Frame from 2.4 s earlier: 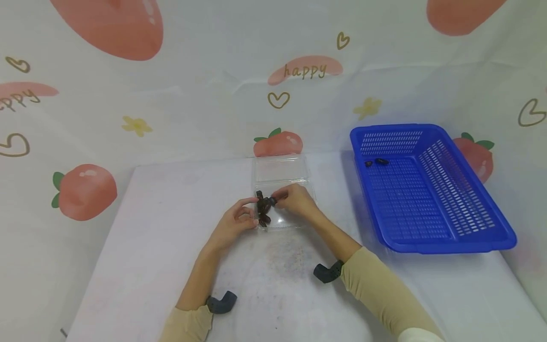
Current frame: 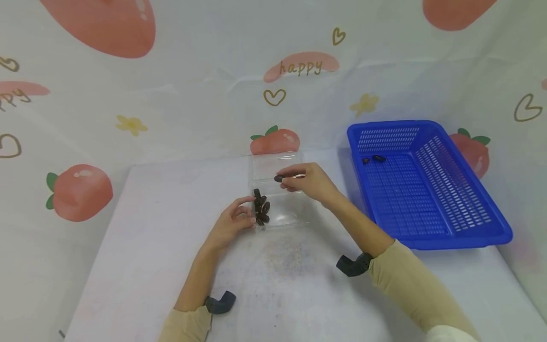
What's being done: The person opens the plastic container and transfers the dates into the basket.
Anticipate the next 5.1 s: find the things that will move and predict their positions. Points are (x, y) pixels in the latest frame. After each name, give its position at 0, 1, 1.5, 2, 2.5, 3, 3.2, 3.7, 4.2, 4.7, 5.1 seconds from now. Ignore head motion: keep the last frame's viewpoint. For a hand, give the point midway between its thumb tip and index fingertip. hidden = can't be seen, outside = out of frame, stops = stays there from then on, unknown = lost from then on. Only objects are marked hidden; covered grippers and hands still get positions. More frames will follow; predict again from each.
dark date: (279, 179) (334, 147) (365, 140) (381, 143) (393, 149) (393, 159) stops
right hand: (278, 178) (337, 146) (369, 139) (387, 141) (397, 148) (399, 156) (400, 160) (402, 162) (402, 153) (395, 140) (368, 137)

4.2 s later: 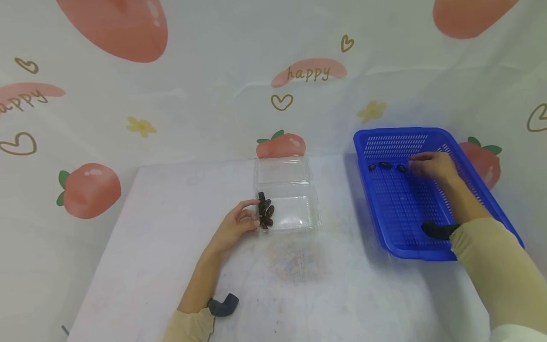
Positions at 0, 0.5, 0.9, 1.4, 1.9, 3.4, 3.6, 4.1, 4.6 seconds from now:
right hand: (410, 160) (402, 147) (375, 143) (346, 150) (320, 160) (269, 197) (267, 199) (263, 202) (258, 204)

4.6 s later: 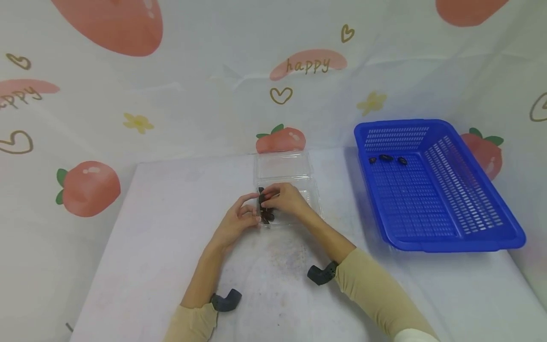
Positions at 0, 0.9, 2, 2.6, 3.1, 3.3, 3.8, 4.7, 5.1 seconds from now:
dark date: (262, 199) (266, 196) (283, 173) (303, 155) (328, 145) (336, 143) (359, 138) (380, 148) (378, 156)
right hand: (259, 200) (262, 197) (281, 174) (302, 156) (329, 145) (338, 141) (364, 136) (384, 147) (383, 153)

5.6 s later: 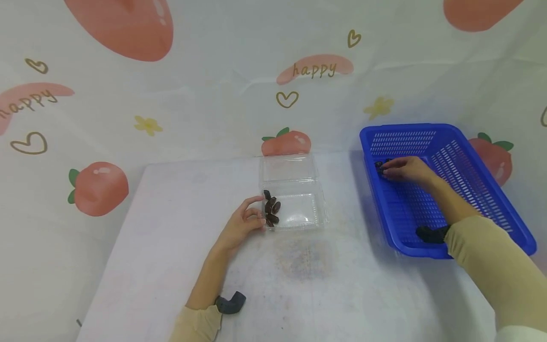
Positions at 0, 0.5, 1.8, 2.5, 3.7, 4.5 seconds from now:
right hand: (385, 169) (384, 172) (377, 144) (327, 159) (281, 195) (279, 204)

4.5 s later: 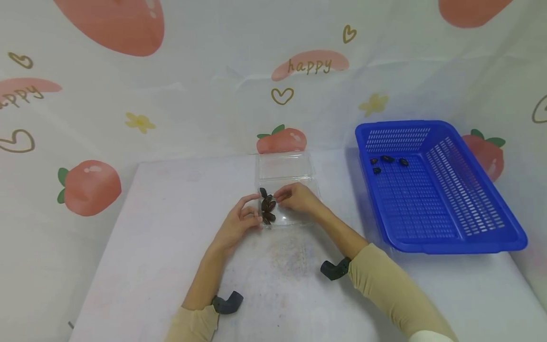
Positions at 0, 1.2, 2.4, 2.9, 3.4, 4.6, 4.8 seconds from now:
dark reddish-brown date: (272, 205) (275, 202) (314, 173) (347, 154) (371, 148) (389, 160) (392, 162)
right hand: (274, 202) (274, 202) (314, 170) (348, 152) (373, 147) (395, 158) (397, 160)

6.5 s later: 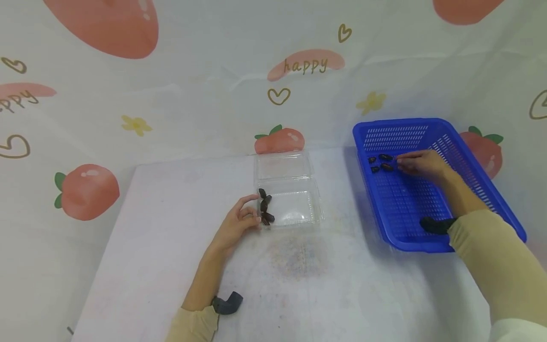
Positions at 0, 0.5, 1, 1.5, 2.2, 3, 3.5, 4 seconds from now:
right hand: (397, 159) (395, 145) (376, 143) (344, 155) (311, 171) (283, 193) (269, 200) (265, 203)

